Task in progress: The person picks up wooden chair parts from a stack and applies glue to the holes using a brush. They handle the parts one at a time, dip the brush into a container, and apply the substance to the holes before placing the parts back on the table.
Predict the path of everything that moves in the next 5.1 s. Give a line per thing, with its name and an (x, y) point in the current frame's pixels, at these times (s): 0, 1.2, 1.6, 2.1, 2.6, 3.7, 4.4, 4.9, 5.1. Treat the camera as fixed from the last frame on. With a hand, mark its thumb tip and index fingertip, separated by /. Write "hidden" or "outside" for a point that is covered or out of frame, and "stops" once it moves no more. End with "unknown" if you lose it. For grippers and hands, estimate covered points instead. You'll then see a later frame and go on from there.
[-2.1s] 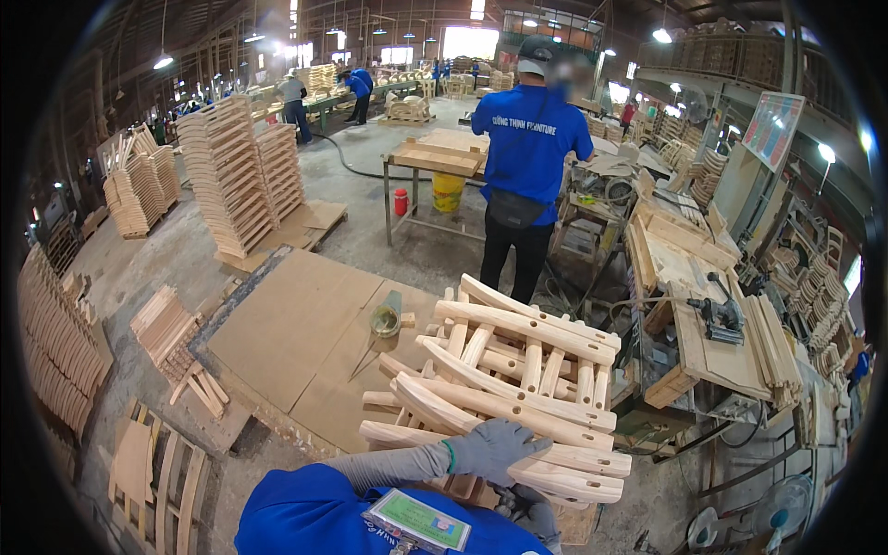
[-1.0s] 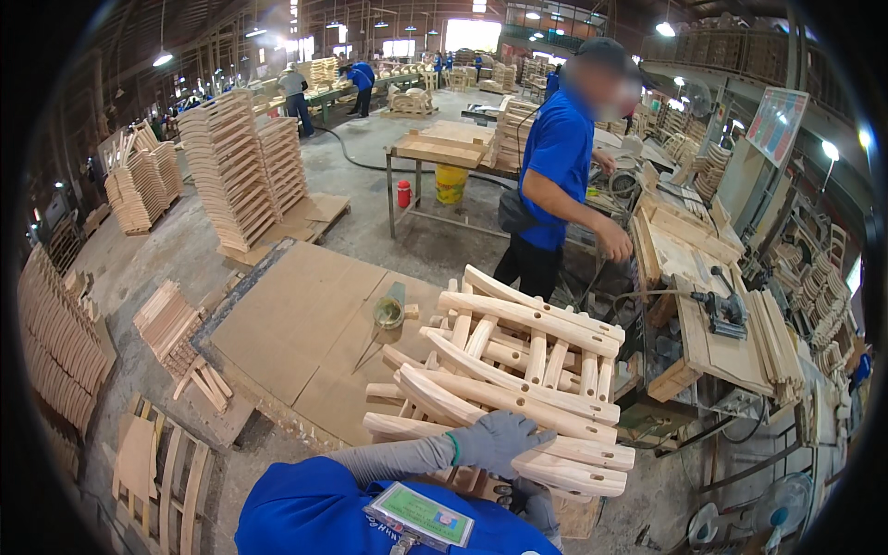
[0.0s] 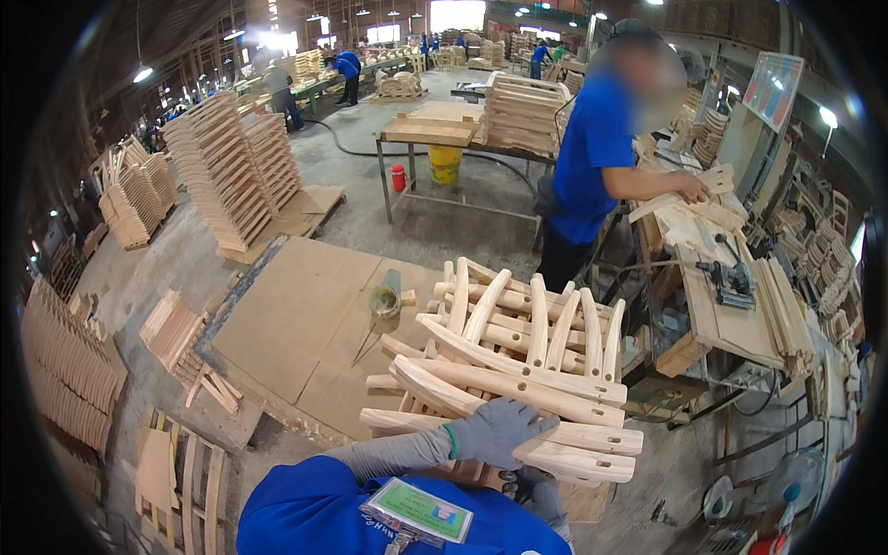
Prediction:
pair of curved wooden chair parts: (493, 450) (493, 450) (497, 444) (511, 399) hidden hidden hidden hidden hidden
pair of curved wooden chair parts: (506, 430) (549, 366) (564, 355) (564, 355) hidden hidden hidden hidden hidden
left hand: (519, 460)/(553, 416) (537, 398)/(564, 356) (484, 460)/(525, 421) (493, 418)/(539, 378) (580, 348)/(608, 350) outside outside outside outside

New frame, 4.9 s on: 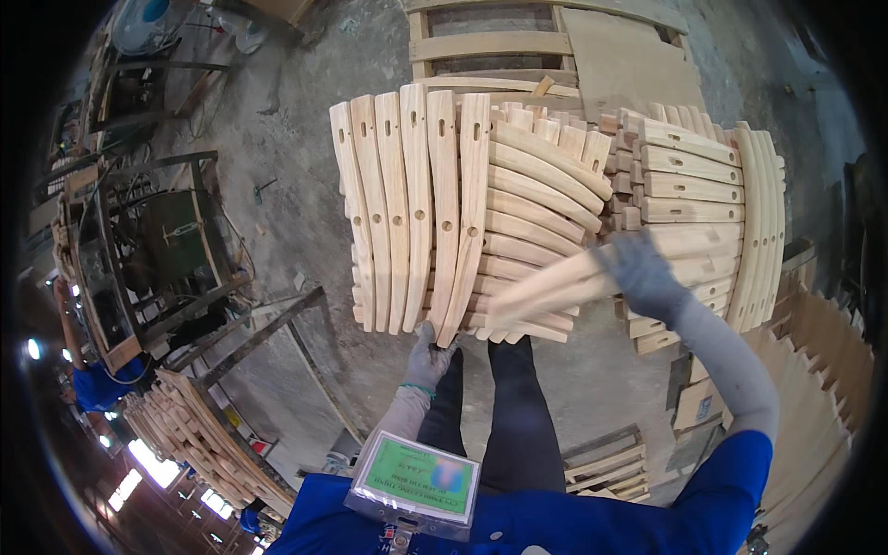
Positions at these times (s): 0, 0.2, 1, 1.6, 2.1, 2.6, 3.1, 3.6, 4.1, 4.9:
pair of curved wooden chair parts: (610, 271) (558, 261) (522, 259) (522, 259) (522, 259) (528, 276) (532, 269) (522, 272) (540, 309) outside
pair of curved wooden chair parts: (459, 229) (473, 249) (473, 251) (473, 251) (473, 251) (475, 280) (480, 276) (484, 285) (477, 321) outside
pair of curved wooden chair parts: (408, 218) (408, 218) (399, 218) (414, 212) (417, 280) (482, 268) (480, 261) (486, 270) (480, 296) outside
pair of curved wooden chair parts: (752, 222) (752, 222) (749, 221) (737, 235) (600, 300) (531, 261) (530, 254) (525, 257) (534, 295) outside
left hand: (424, 323)/(432, 316) (443, 337)/(452, 330) (435, 285)/(395, 268) (445, 227)/(395, 202) (450, 285)/(385, 251) (503, 272)/(445, 247) (492, 262)/(475, 253) (506, 270)/(479, 248) (496, 314)/(482, 258) outside/(225, 551)
right hand: (621, 276)/(597, 239) (548, 279)/(516, 277) (725, 251)/(763, 247) (715, 251)/(752, 231) (604, 302)/(561, 290) (547, 278)/(542, 245) (516, 251)/(547, 239) (514, 278)/(533, 239) (568, 282)/(548, 261) outside/(231, 544)

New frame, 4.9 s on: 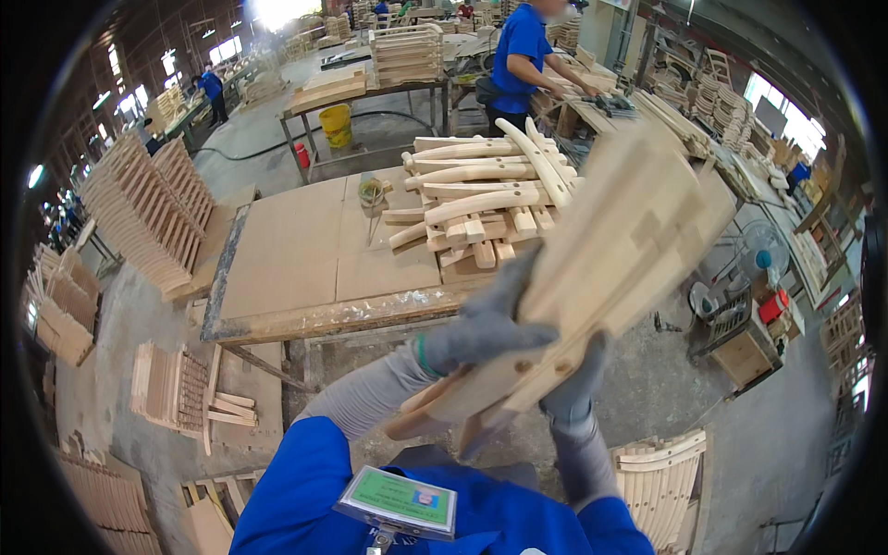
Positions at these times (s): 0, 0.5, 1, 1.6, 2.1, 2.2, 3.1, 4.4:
pair of curved wooden chair parts: (572, 364) (464, 116) (471, 157) (458, 169) (457, 162) (460, 160) (491, 148) (494, 171)
pair of curved wooden chair parts: (530, 364) (463, 131) (493, 143) (477, 160) (478, 154) (478, 156) (509, 140) (513, 158)
pair of curved wooden chair parts: (523, 358) (462, 139) (491, 149) (473, 162) (475, 153) (476, 153) (505, 133) (507, 146)
pair of curved wooden chair parts: (563, 364) (464, 114) (468, 158) (455, 167) (458, 158) (461, 154) (490, 139) (491, 138)
left hand: (556, 337)/(536, 248) (433, 110)/(411, 101) (480, 153)/(471, 156) (497, 146)/(505, 166) (458, 160)/(459, 174) (463, 157)/(463, 171) (505, 141)/(500, 146) (489, 157)/(476, 161)
right hand: (607, 334)/(568, 299) (440, 83)/(420, 94) (438, 154)/(425, 166) (435, 175)/(441, 179) (479, 154)/(481, 170) (475, 156)/(475, 172) (511, 139)/(516, 144) (542, 159)/(544, 157)

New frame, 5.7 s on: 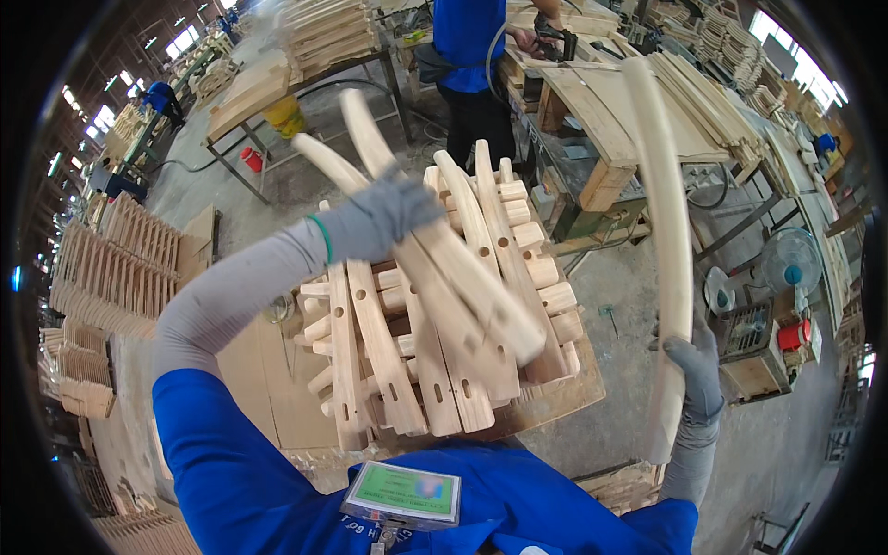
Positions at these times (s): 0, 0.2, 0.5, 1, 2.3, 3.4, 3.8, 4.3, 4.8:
pair of curved wooden chair parts: (413, 236) (401, 188) (404, 204) (418, 200) hidden hidden (399, 203) stops
pair of curved wooden chair parts: (673, 271) (679, 247) (527, 334) (442, 272) hidden hidden (419, 258) stops
pair of curved wooden chair parts: hidden hidden hidden hidden (644, 512) (639, 516) outside (367, 554) (414, 368)
pair of curved wooden chair parts: hidden hidden hidden hidden outside hidden hidden outside (582, 509)
left hand: (398, 232)/(434, 211) (387, 213)/(407, 164) (398, 232)/(405, 179) (403, 230)/(387, 186) (619, 522)/(636, 497) (626, 529)/(640, 501) outside/(529, 542) outside/(353, 522) (398, 404)/(405, 327)
right hand: (662, 344)/(671, 301) (665, 357)/(678, 298) (567, 363)/(552, 298) (453, 304)/(461, 260) outside outside outside/(580, 548) outside/(566, 549) (588, 524)/(603, 486)

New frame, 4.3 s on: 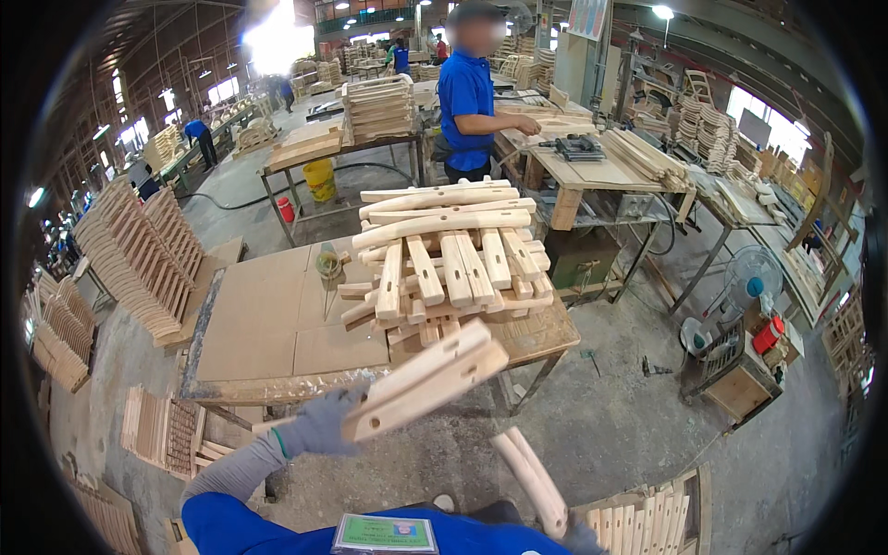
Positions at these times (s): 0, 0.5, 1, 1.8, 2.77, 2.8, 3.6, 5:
pair of curved wooden chair parts: (372, 411) (447, 246) (455, 233) (454, 249) stops
pair of curved wooden chair parts: (548, 506) (572, 359) (460, 289) (444, 282) (448, 293) stops
left hand: (364, 449)/(365, 384) (430, 279)/(442, 233) (408, 270)/(407, 247) (366, 246)/(356, 242) (360, 255)/(356, 254) (360, 254)/(356, 253) (364, 248)/(358, 251) (366, 248)/(359, 249)
right hand: (541, 535)/(571, 506) (583, 386)/(582, 327) (483, 297)/(464, 260) (461, 295)/(453, 256) (491, 192)/(492, 178) (497, 187)/(500, 172) (478, 187)/(464, 175) (486, 184)/(480, 178)

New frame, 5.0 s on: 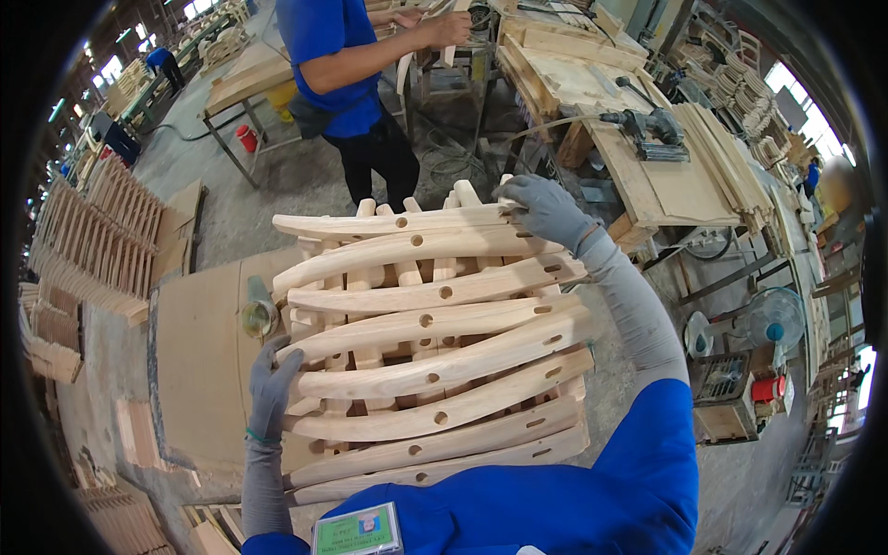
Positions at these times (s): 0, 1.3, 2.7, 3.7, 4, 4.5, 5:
pair of curved wooden chair parts: (436, 307) (435, 305) (431, 307) (419, 296) stops
pair of curved wooden chair parts: (418, 463) (418, 463) (418, 463) (418, 463) (418, 463) (454, 439) (450, 430)
left hand: (295, 353)/(288, 338) (298, 353)/(290, 339) (255, 314)/(275, 298) (278, 381)/(290, 369) (263, 382)/(271, 362) (284, 461)/(283, 426) (300, 423)/(282, 385)
right hand: (508, 210)/(497, 193) (529, 176)/(530, 176) (581, 269)/(577, 243) (584, 324)/(576, 318) (587, 334)/(581, 317) (607, 411)/(605, 383) (603, 374)/(598, 349)

